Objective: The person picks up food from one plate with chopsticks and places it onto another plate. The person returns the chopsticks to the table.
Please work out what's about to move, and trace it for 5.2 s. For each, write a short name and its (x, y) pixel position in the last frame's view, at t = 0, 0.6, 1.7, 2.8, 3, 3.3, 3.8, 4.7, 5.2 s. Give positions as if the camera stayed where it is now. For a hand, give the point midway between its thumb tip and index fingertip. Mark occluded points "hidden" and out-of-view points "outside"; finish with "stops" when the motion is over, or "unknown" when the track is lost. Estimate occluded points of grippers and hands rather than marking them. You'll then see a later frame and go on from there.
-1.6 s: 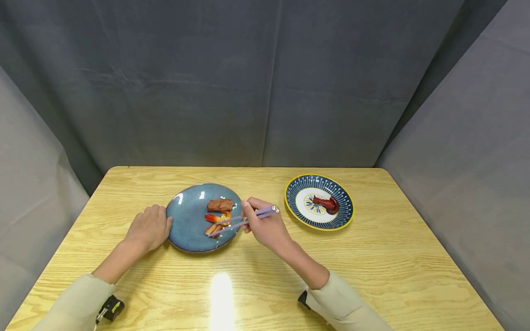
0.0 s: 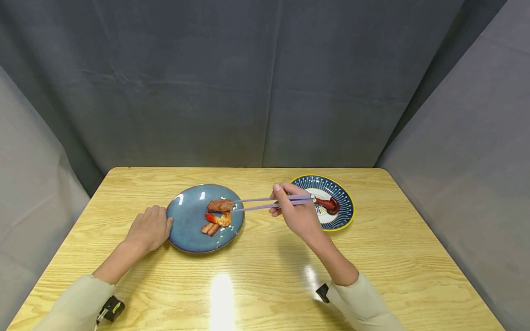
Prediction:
pair of purple chopsticks: (272, 203) (308, 197) (351, 200) (353, 201) (352, 199) (351, 197) (353, 196) (360, 193) (348, 192)
reddish-brown chicken drumstick: (325, 203) (325, 203) (325, 203) (325, 203) (324, 203) (324, 202) (324, 202) (319, 192) (302, 188)
right hand: (280, 193) (313, 189) (353, 191) (360, 191) (360, 189) (358, 186) (363, 184) (370, 183) (358, 181)

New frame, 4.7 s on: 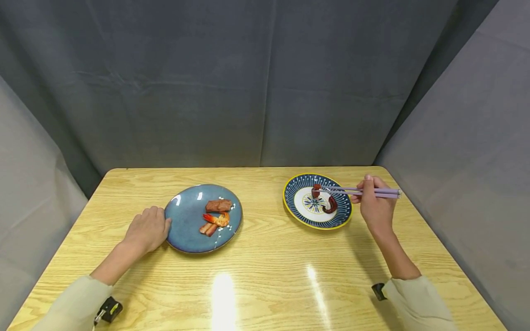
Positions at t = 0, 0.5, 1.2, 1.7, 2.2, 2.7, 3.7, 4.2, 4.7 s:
pair of purple chopsticks: (358, 191) (346, 190) (322, 193) (303, 196) (283, 200) (259, 205) (233, 214) (227, 217) (220, 220)
reddish-brown chicken drumstick: (316, 190) (299, 187) (273, 190) (254, 193) (238, 199) (220, 207) (199, 217) (197, 221) (194, 224)
right hand: (367, 181) (356, 179) (331, 183) (312, 186) (292, 191) (269, 196) (241, 206) (234, 210) (228, 214)

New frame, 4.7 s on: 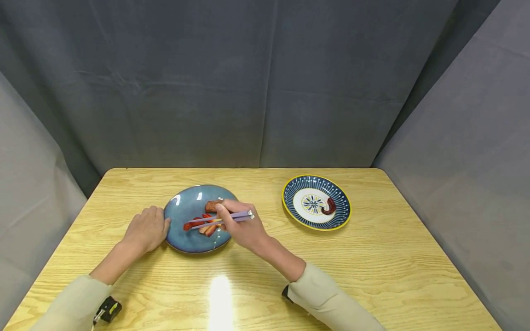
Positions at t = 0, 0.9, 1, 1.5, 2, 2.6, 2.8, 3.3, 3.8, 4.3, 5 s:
pair of purple chopsticks: (220, 220) (216, 222) (218, 220) (236, 209) (265, 204) (289, 195) (297, 194) (312, 194) (326, 194) (338, 196) (356, 199)
right hand: (228, 214) (222, 214) (222, 213) (244, 200) (273, 193) (298, 186) (304, 186) (320, 185) (334, 185) (346, 186) (362, 189)

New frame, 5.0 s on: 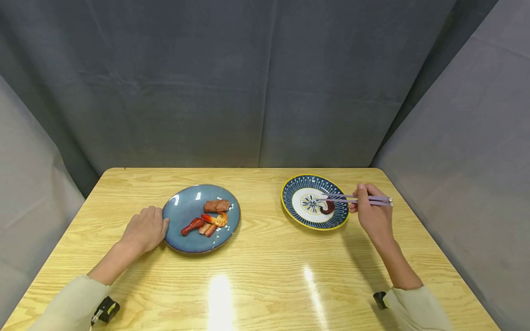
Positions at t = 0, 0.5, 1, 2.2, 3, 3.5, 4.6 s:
pair of purple chopsticks: (354, 199) (363, 201) (364, 204) (366, 202) (356, 196) (341, 190) (299, 185)
dark curled octopus tentacle: (330, 207) (330, 207) (330, 206) (329, 203) (315, 195) (299, 189) (260, 186)
right hand: (361, 189) (368, 192) (370, 194) (374, 191) (365, 186) (351, 180) (309, 174)

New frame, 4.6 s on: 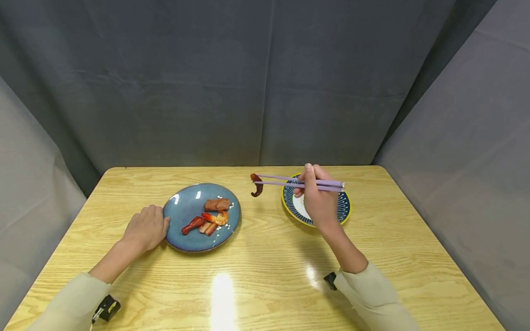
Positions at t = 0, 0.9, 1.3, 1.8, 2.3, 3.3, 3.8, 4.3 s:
pair of purple chopsticks: (299, 183) (261, 187) (245, 190) (232, 191) (226, 194) (222, 198) stops
dark curled octopus tentacle: (258, 185) (224, 193) (210, 195) (199, 196) (196, 200) (196, 204) stops
right hand: (309, 173) (271, 177) (255, 180) (243, 182) (236, 185) (231, 190) stops

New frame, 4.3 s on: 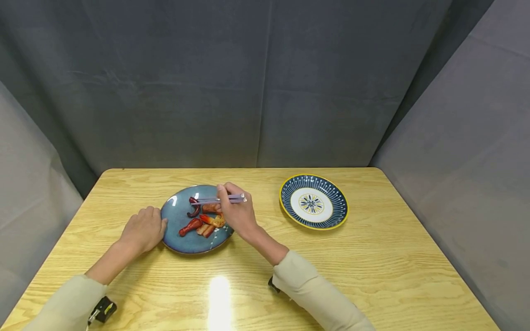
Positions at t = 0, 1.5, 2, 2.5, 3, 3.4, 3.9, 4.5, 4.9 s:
pair of purple chopsticks: (219, 200) (267, 189) (282, 194) (290, 196) (289, 198) (282, 209) (276, 229) (271, 240) (271, 245)
right hand: (227, 192) (275, 181) (287, 185) (295, 187) (293, 191) (287, 207) (279, 235) (282, 247) (280, 252)

